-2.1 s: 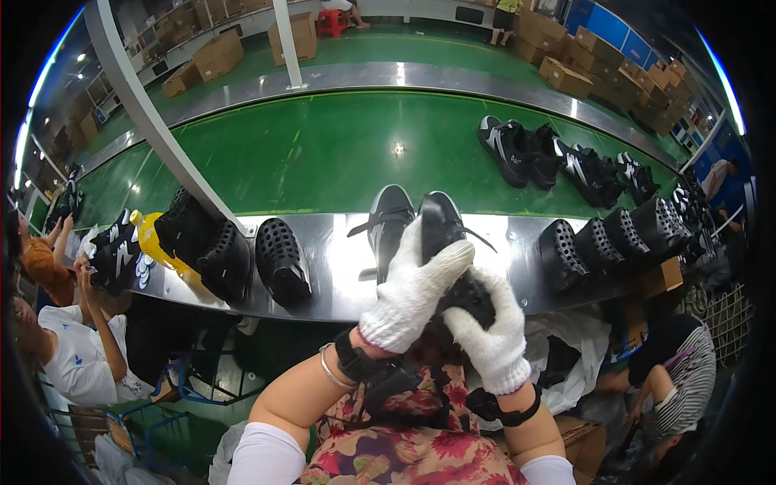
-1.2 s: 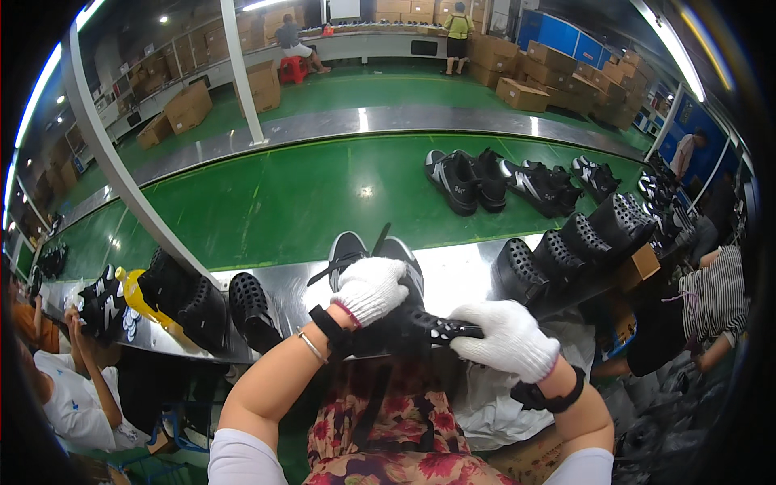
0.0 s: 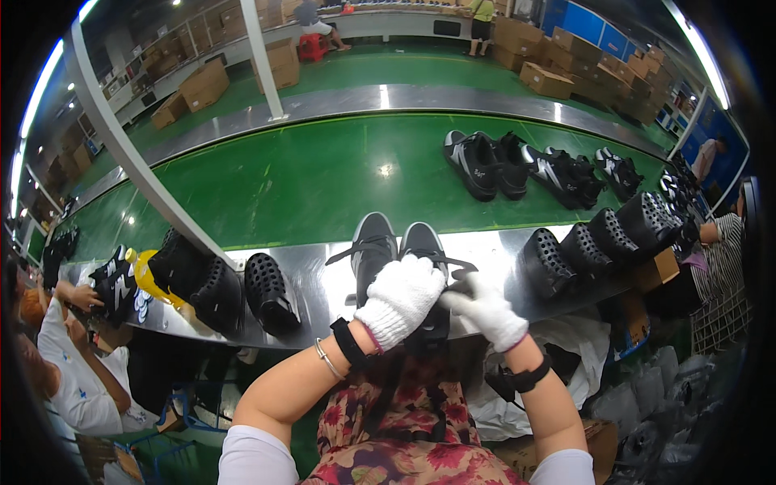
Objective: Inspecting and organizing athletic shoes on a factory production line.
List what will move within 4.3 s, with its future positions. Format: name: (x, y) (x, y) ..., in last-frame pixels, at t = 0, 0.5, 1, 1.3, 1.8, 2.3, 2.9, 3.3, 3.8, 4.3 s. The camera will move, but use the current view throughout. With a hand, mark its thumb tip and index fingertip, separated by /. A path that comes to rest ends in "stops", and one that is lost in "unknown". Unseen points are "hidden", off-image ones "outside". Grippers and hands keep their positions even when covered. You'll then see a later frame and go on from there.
black and grey sneaker: (373, 252) (373, 252) (373, 252) (373, 252) (373, 252) (373, 252) (373, 252) (373, 252) (373, 252) (382, 269)
black and grey sneaker: (423, 273) (427, 292) (429, 295) (426, 292) (433, 275) (444, 258) stops
black perforated shoe insert: (269, 292) (269, 292) (269, 292) (269, 292) (269, 292) (269, 292) (266, 283) (259, 292) (372, 306) (467, 312)
left hand: (428, 289)/(430, 281) (401, 299)/(411, 288) (397, 302)/(403, 290) (388, 297)/(396, 284) (376, 335)/(374, 307) (320, 313)/(308, 294) (262, 306)/(257, 295) (233, 310)/(222, 291) (353, 307)/(344, 272) (381, 285)/(379, 265)
right hand: (444, 297)/(452, 275) (459, 273)/(451, 271) (441, 312)/(440, 312) (429, 312)/(436, 303) (445, 283)/(440, 259) (365, 306)/(356, 288) (289, 304)/(281, 287) (293, 331)/(283, 309) (380, 349)/(397, 296) (480, 331)/(489, 302)

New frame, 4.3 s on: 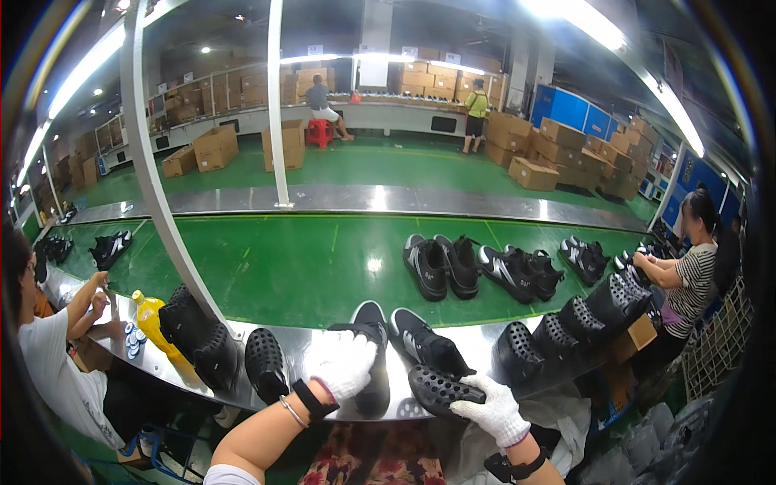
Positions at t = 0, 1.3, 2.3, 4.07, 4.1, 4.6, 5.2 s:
black and grey sneaker: (370, 354) (373, 364) (367, 368) (321, 271) stops
black and grey sneaker: (426, 267) (426, 267) (426, 267) (426, 267) (426, 267) (387, 277) (386, 355)
black and grey sneaker: (460, 264) (460, 264) (460, 264) (460, 264) (460, 264) (421, 269) (435, 353)
left hand: (368, 368)/(367, 350) (396, 377)/(393, 369) (345, 383)/(337, 361) (348, 393)/(343, 384) (348, 393)/(343, 383) (348, 398)/(344, 387) (377, 371)/(368, 352)
right hand: (455, 408)/(464, 384) (376, 378)/(396, 362) (394, 363)/(388, 355) (385, 279)/(387, 256) (400, 275)/(404, 250) (390, 288)/(398, 282) (420, 403)/(428, 383)

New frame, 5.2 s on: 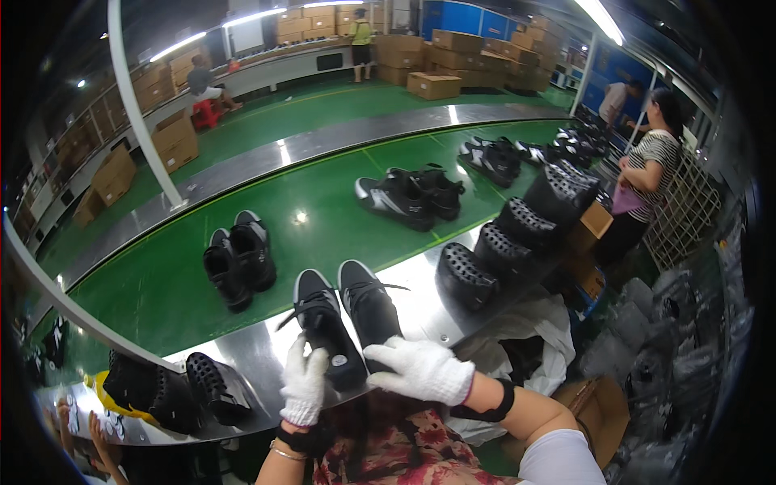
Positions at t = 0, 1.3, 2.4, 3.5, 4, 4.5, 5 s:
black and grey sneaker: (325, 327) (300, 331) stops
black and grey sneaker: (370, 313) (377, 315) (378, 330) (378, 324) (369, 325) (367, 333) (365, 333)
black perforated shoe insert: (467, 275) (345, 354) (401, 322) hidden hidden hidden hidden
left hand: (319, 353)/(303, 334) (332, 351)/(329, 331) (376, 313)/(373, 289) (369, 296)/(372, 290) (377, 316)/(376, 312) (344, 342)/(350, 328) (337, 341)/(336, 327)
right hand: (374, 377)/(375, 350) (373, 396)/(379, 351) (402, 342)/(406, 317) (369, 330)/(373, 309) (361, 322)/(364, 289) (379, 308)/(369, 306) (379, 335)/(375, 333)

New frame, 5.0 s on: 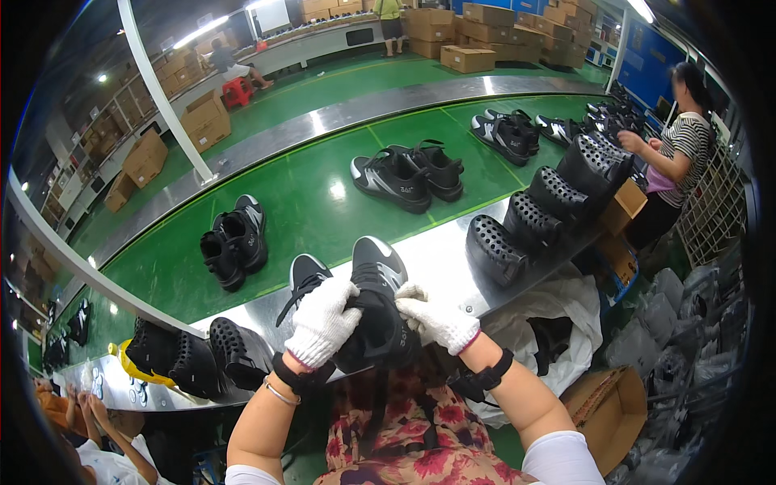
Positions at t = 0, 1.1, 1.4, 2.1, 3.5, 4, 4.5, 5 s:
black and grey sneaker: (383, 301) (365, 294) stops
black perforated shoe insert: (239, 353) (230, 348) (223, 348) (280, 290) (357, 267) (349, 279) (340, 304) (299, 337)
left hand: (355, 308)/(354, 293) (233, 366)/(225, 359) (225, 378)/(212, 367) (228, 262)/(236, 237) (106, 466)/(99, 372) outside/(192, 474) (216, 375)/(217, 353) (306, 353)/(288, 317)
right hand: (399, 304)/(395, 302) (250, 370)/(240, 350) (257, 367)/(249, 351) (322, 326)/(312, 297) (390, 319)/(392, 285) (380, 323)/(389, 289) (379, 348)/(377, 319) (337, 383)/(334, 325)

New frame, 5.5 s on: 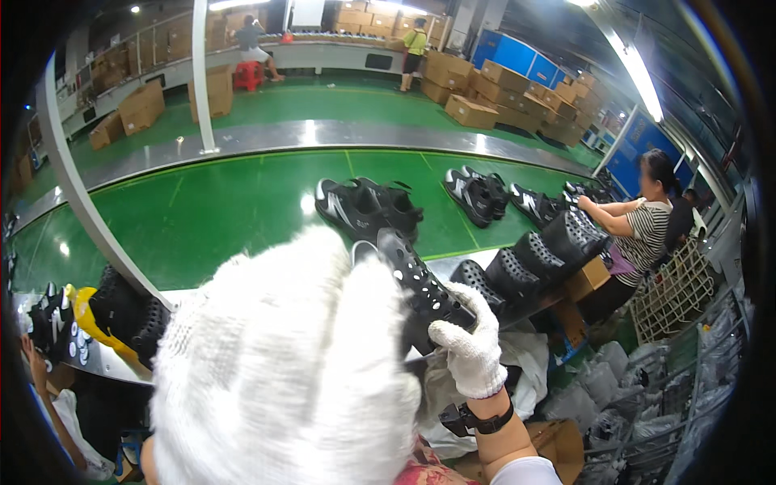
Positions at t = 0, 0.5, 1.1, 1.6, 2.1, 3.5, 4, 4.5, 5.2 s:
black and grey sneaker: (365, 255) (365, 255) (365, 255) (320, 309) (321, 313) (318, 323) (320, 317) (269, 295) (225, 238)
black and grey sneaker: (394, 245) (394, 245) (394, 245) (394, 245) (394, 245) (394, 245) (394, 245) (304, 253) (256, 221)
black and grey sneaker: (394, 209) (394, 209) (394, 209) (394, 209) (394, 209) (394, 209) (394, 209) (394, 209) (349, 195)
black perforated shoe insert: (424, 295) (445, 252) (446, 314) (381, 348) hidden hidden hidden hidden hidden
left hand: (331, 354)/(341, 259) (398, 356)/(375, 308) (296, 344)/(285, 324) (324, 317)/(317, 302) (309, 314)/(312, 301) (304, 354)/(299, 330) (341, 387)/(318, 347) (300, 368)/(271, 346) (304, 361)/(287, 343)
right hand: (438, 329)/(441, 286) (466, 334)/(471, 292) (459, 345)/(463, 308) (393, 361)/(399, 333) (318, 341)/(334, 305) (341, 317)/(334, 310) (393, 364)/(393, 319) (299, 340)/(293, 319) (359, 237)/(364, 207)

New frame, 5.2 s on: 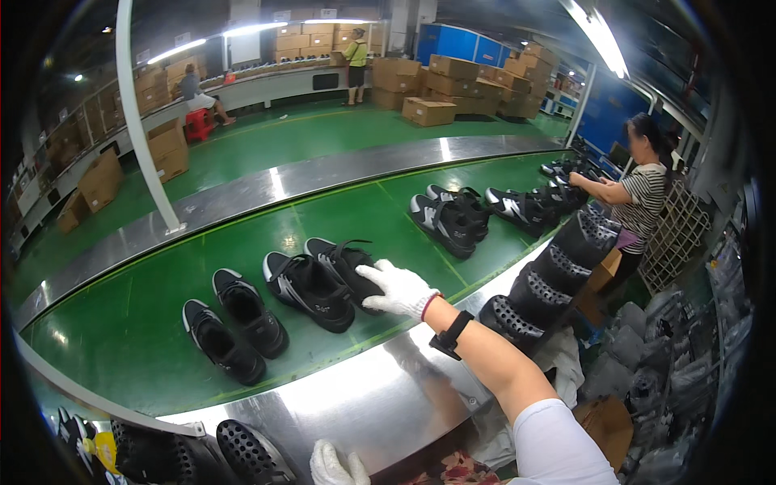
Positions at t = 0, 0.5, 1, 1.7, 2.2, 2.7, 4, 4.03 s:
black and grey sneaker: (308, 291) (323, 346) (331, 371) stops
black and grey sneaker: (347, 269) (367, 318) (425, 392) (425, 392) (425, 392) (398, 369) (386, 374) (385, 374)
black perforated shoe insert: (510, 324) (510, 324) (507, 324) (493, 337) (424, 435) (461, 399) hidden hidden
left hand: (353, 453)/(328, 442) (345, 442)/(316, 427) (364, 448)/(347, 435) (440, 461)/(389, 412) (444, 445)/(417, 428) (408, 374)/(406, 368) (389, 403)/(387, 395) (383, 405)/(381, 396)
right hand: (365, 304)/(360, 267) (342, 372)/(354, 360) (534, 347)/(530, 337) (541, 385)/(541, 378) (466, 478)/(476, 443) (482, 416)/(483, 390) (415, 400)/(421, 389) (421, 395)/(423, 387)

